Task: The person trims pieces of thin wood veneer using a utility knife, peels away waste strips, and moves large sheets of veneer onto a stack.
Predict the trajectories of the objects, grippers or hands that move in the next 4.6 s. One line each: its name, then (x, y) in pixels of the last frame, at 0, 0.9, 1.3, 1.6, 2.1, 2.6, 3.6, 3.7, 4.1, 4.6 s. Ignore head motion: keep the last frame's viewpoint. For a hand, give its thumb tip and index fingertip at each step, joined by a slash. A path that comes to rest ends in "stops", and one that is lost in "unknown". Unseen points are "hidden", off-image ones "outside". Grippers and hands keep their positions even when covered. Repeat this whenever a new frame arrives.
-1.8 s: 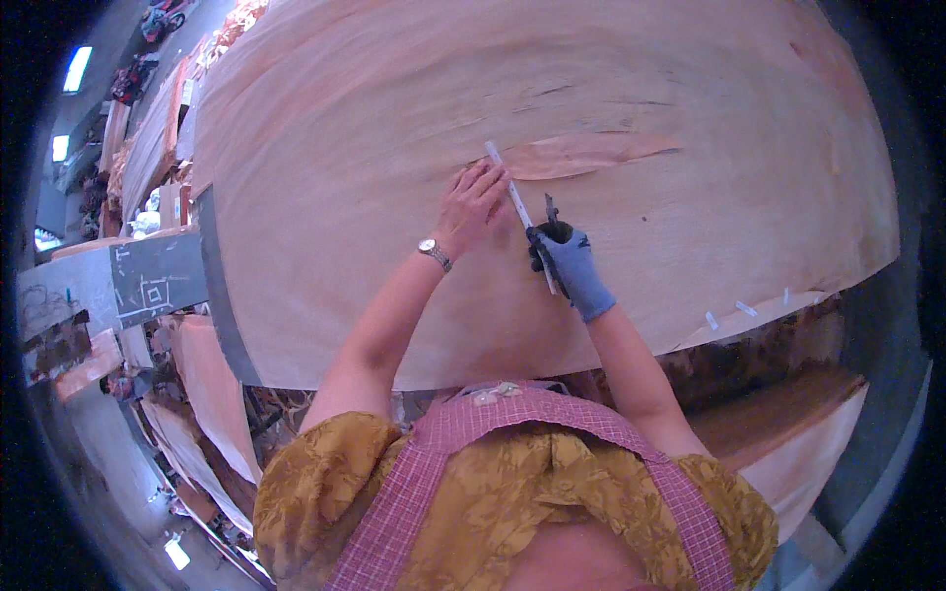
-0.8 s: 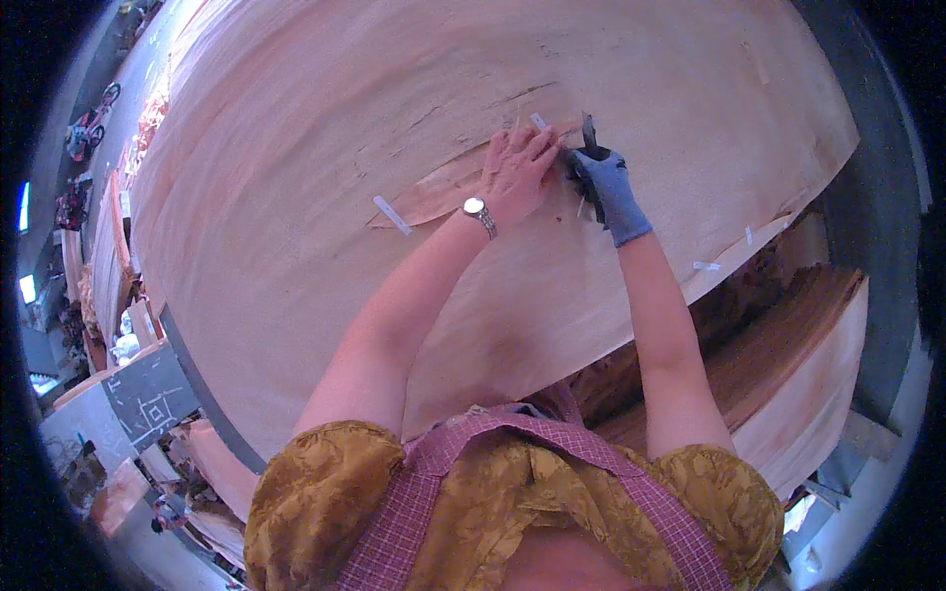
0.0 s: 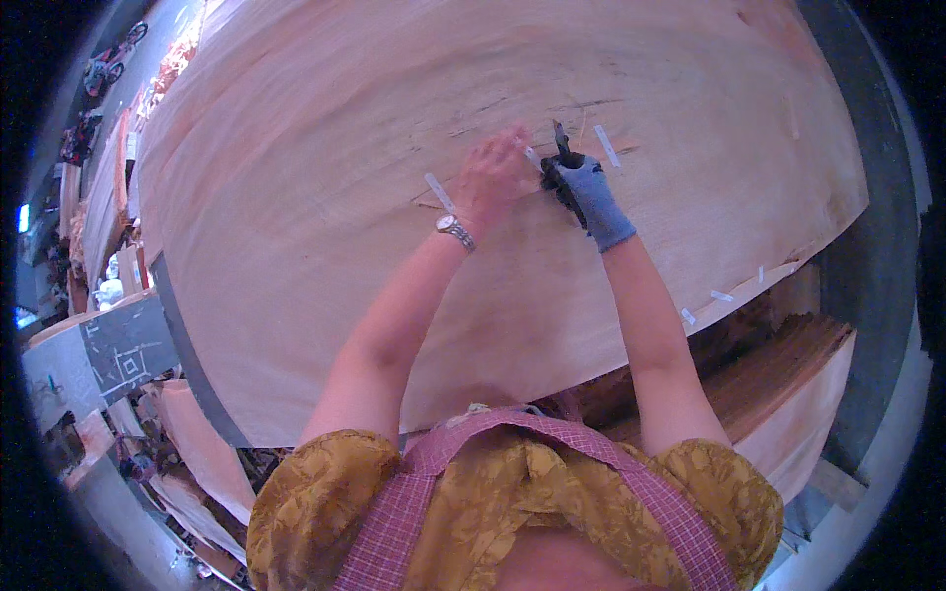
utility knife: (563, 145) (633, 311) (514, 557) (449, 551) (421, 567) (350, 518) hidden hidden hidden (236, 381)
bamboo stick: hidden hidden (543, 577) (543, 577) (485, 580) (375, 473) (268, 388) (260, 375) (227, 369) (234, 370)
large patched veneer sheet: (517, 207) (517, 207) (517, 207) (517, 207) (517, 207) (517, 207) (517, 207) (517, 207) (219, 284) (247, 344)
white tape strip: (534, 158) (561, 196) (558, 219) hidden hidden hidden hidden hidden hidden hidden
left hand: (526, 169)/(523, 134) (534, 224)/(540, 175) (352, 367)/(345, 341) (288, 381)/(275, 358) (344, 505)/(349, 495) (313, 518)/(316, 513) (198, 358)/(198, 347) (176, 276)/(171, 261) (173, 228)/(174, 216) (255, 383)/(260, 376)
right hand: (548, 160)/(545, 165) (622, 320)/(637, 316) (505, 559)/(508, 562) (443, 554)/(445, 559) (423, 566)/(424, 566) (338, 511)/(342, 504) (234, 457)/(233, 453) (225, 447)/(225, 443) (202, 415)/(203, 413) (229, 375)/(237, 374)

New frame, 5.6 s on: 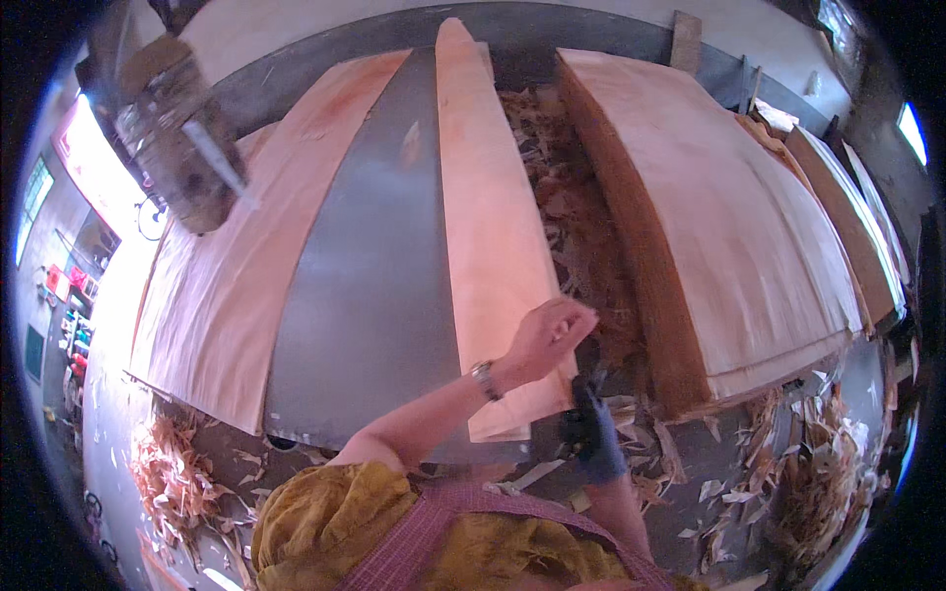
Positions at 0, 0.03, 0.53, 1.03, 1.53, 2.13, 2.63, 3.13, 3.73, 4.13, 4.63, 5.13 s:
utility knife: (594, 387) (618, 386) (812, 347) (850, 303) (855, 297) (833, 313) (822, 326) (822, 323) (820, 330) (821, 333) (829, 350) (809, 361)
bamboo stick: hidden hidden hidden hidden hidden hidden hidden hidden hidden hidden (829, 287) (842, 255)
large patched veneer sheet: (495, 236) (507, 237) (633, 233) (703, 223) (714, 214) (711, 228) (705, 245) (704, 292) (702, 304) (705, 318) (711, 232) (711, 232)
left hand: (586, 324)/(586, 319) (587, 330)/(589, 328) (578, 382)/(575, 398) (647, 342)/(645, 341) (707, 329)/(705, 334) (709, 353)/(708, 356) (715, 349)/(713, 353) (717, 354)/(717, 362) (700, 367)/(695, 373) (704, 364)/(705, 368) (772, 352)/(768, 334) (771, 355)/(761, 340)
right hand: (584, 385)/(574, 393) (605, 383)/(596, 393) (807, 352)/(803, 346) (847, 307)/(843, 302) (852, 298)/(849, 302) (830, 313)/(826, 312) (821, 323)/(819, 318) (820, 328)/(821, 318) (818, 330)/(817, 324) (818, 333)/(817, 328) (824, 348)/(825, 351) (850, 398)/(852, 395)

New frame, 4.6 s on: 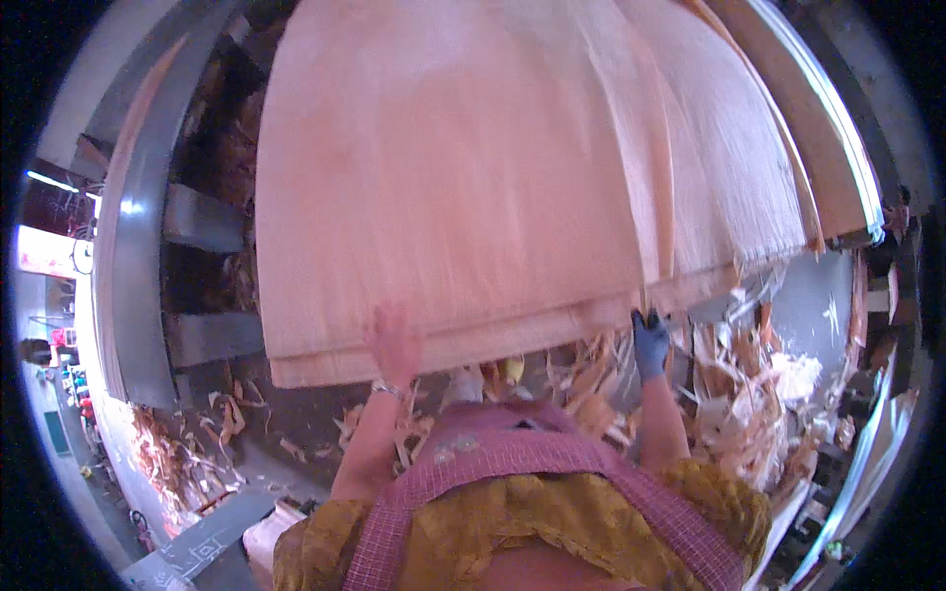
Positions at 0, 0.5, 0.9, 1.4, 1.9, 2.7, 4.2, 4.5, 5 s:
utility knife: (652, 319) (532, 353) (412, 377) (284, 392) (215, 301) (320, 30) (321, 14) (307, 8) (274, 13)
bamboo stick: (628, 207) (711, 136) (689, 131) (139, 279) (136, 239) (140, 110) stops
left hand: (419, 331)/(399, 305) (434, 329)/(418, 304) (429, 325)/(406, 298) (195, 333)/(205, 340) (159, 364)/(157, 365) (171, 124)/(171, 118) (273, 13)/(275, 11) (280, 7)/(284, 2) (282, 7)/(288, 1)
right hand: (634, 315)/(645, 317) (714, 400)/(723, 393) (686, 372)/(689, 365) (279, 399)/(279, 390) (214, 312)/(214, 301) (310, 31)/(328, 26) (319, 16)/(330, 9) (307, 11)/(314, 3) (274, 16)/(284, 6)

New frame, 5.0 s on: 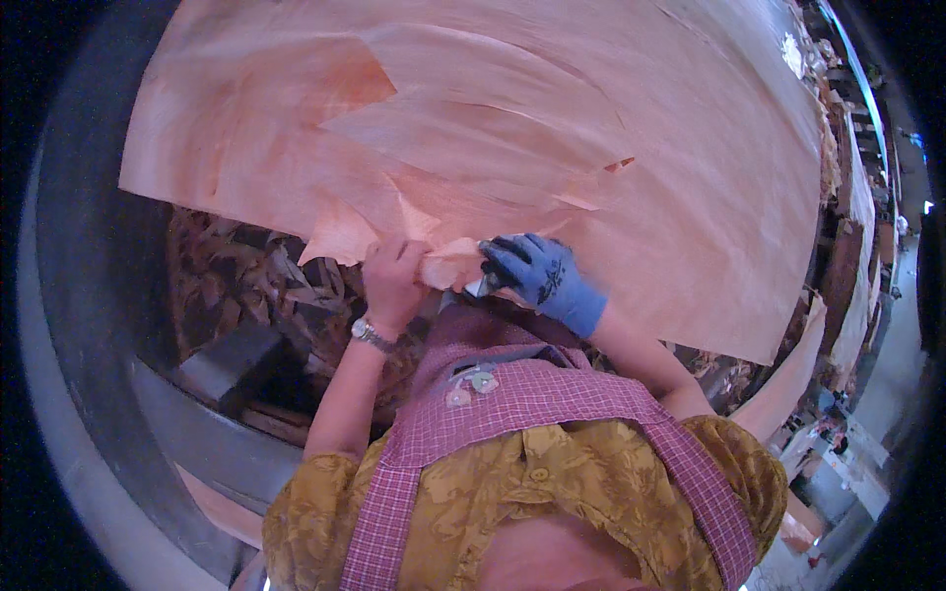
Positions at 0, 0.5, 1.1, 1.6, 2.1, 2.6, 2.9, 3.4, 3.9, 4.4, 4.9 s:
utility knife: (488, 281) (536, 294) (576, 394) (641, 457) (667, 481) (678, 514) (661, 533) (634, 532) (618, 529) (619, 565) (579, 590)
bamboo stick: (465, 561) (465, 561) (465, 561) (598, 533) (655, 525) (681, 528) (672, 529) (628, 564) (610, 573) (588, 572) (592, 570)
large veneer sheet with a hole: (448, 544) (448, 544) (448, 544) (448, 544) (448, 544) (448, 544) (448, 544) (448, 544) (563, 561) (575, 582) (572, 590)
bunch of veneer scraps: (377, 236) (404, 398) hidden hidden hidden hidden hidden hidden hidden hidden hidden
pale veneer scrap: (451, 259) (444, 379) hidden hidden hidden hidden hidden hidden hidden hidden hidden
left hand: (423, 261)/(427, 238) (400, 429)/(399, 425) (584, 470)/(564, 486) (643, 487)/(643, 490) (709, 462)/(699, 466) (732, 466)/(727, 467) (719, 491)/(717, 489) (651, 546)/(650, 543) (628, 562)/(626, 558) (601, 566)/(600, 561) (593, 558)/(588, 557)
right hand: (498, 280)/(486, 249) (542, 298)/(526, 278) (578, 395)/(568, 397) (644, 455)/(635, 460) (672, 485)/(667, 483) (679, 515)/(674, 513) (661, 535)/(655, 532) (636, 533)/(631, 533) (616, 532)/(619, 528) (617, 564)/(613, 562) (582, 589)/(574, 589)

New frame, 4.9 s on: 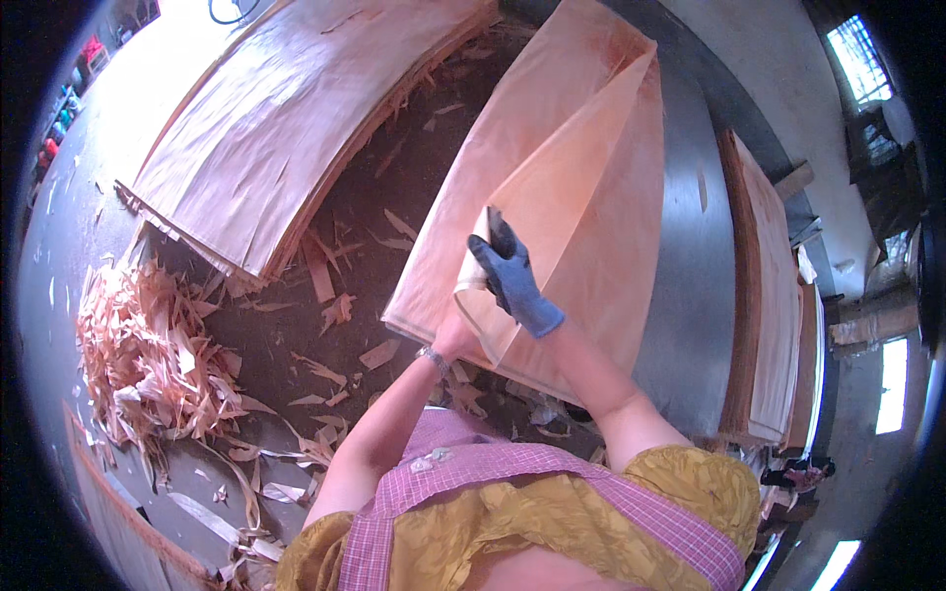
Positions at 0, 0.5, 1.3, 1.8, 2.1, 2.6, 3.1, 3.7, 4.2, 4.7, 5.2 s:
utility knife: (495, 226) (503, 225) (747, 282) (742, 397) (724, 422) (726, 363) (686, 422) (714, 422) (703, 445) (690, 415) (686, 441)
bamboo stick: (499, 307) (453, 332) (724, 365) (729, 428) (713, 452) (714, 389) (698, 408) (724, 412) (747, 341) (736, 357) (719, 378)
large veneer sheet with a hole: (569, 199) (524, 165) (570, 186) (654, 284) (664, 290) (671, 237) (672, 251) (687, 276) (689, 304) (645, 286) (785, 411)
left hand: (492, 321)/(492, 309) (484, 342)/(481, 355) (525, 393)/(552, 391) (393, 389)/(416, 371) (431, 415)/(438, 401) (516, 293)/(517, 299) (548, 338)/(550, 347) (554, 333)/(554, 341) (554, 331)/(549, 343) (522, 322)/(523, 331) (583, 299)/(572, 298)
right hand: (474, 241)/(484, 215) (477, 236)/(484, 210) (720, 296)/(717, 286) (732, 394)/(725, 386) (715, 425)/(707, 416) (718, 365)/(711, 361) (684, 418)/(684, 420) (713, 414)/(705, 419) (702, 441)/(701, 445) (688, 414)/(687, 410) (684, 441)/(684, 440)

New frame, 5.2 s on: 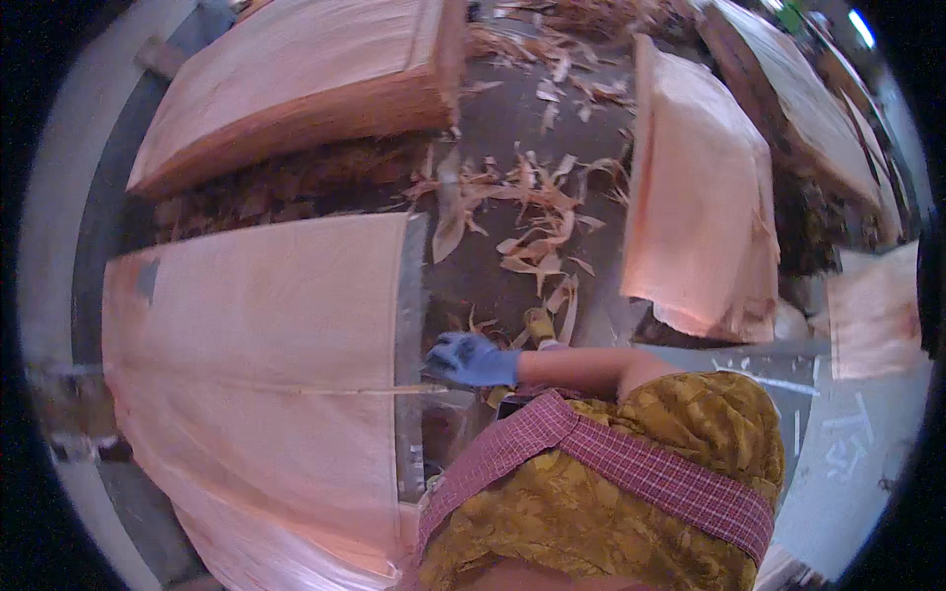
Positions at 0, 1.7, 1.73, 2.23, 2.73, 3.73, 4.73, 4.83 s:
utility knife: (440, 355) (756, 334) (755, 326) (650, 81) (348, 10) (106, 264) (150, 283) (151, 282)
narrow veneer sheet: (695, 192) (728, 145) (725, 135) (493, 23) (254, 107) (157, 296) (159, 273) (194, 287)
left hand: (342, 502)/(347, 506) (703, 111)/(704, 114) (696, 98)/(697, 100) (386, 27)/(387, 27) (167, 179)/(167, 187) (174, 305)/(175, 306) (231, 252)/(239, 248) (205, 249)/(204, 251)
right hand: (440, 370)/(438, 359) (743, 336)/(744, 336) (742, 328)/(742, 329) (649, 95)/(641, 91) (356, 16)/(349, 16) (105, 258)/(104, 263) (152, 279)/(148, 289) (153, 281)/(149, 292)

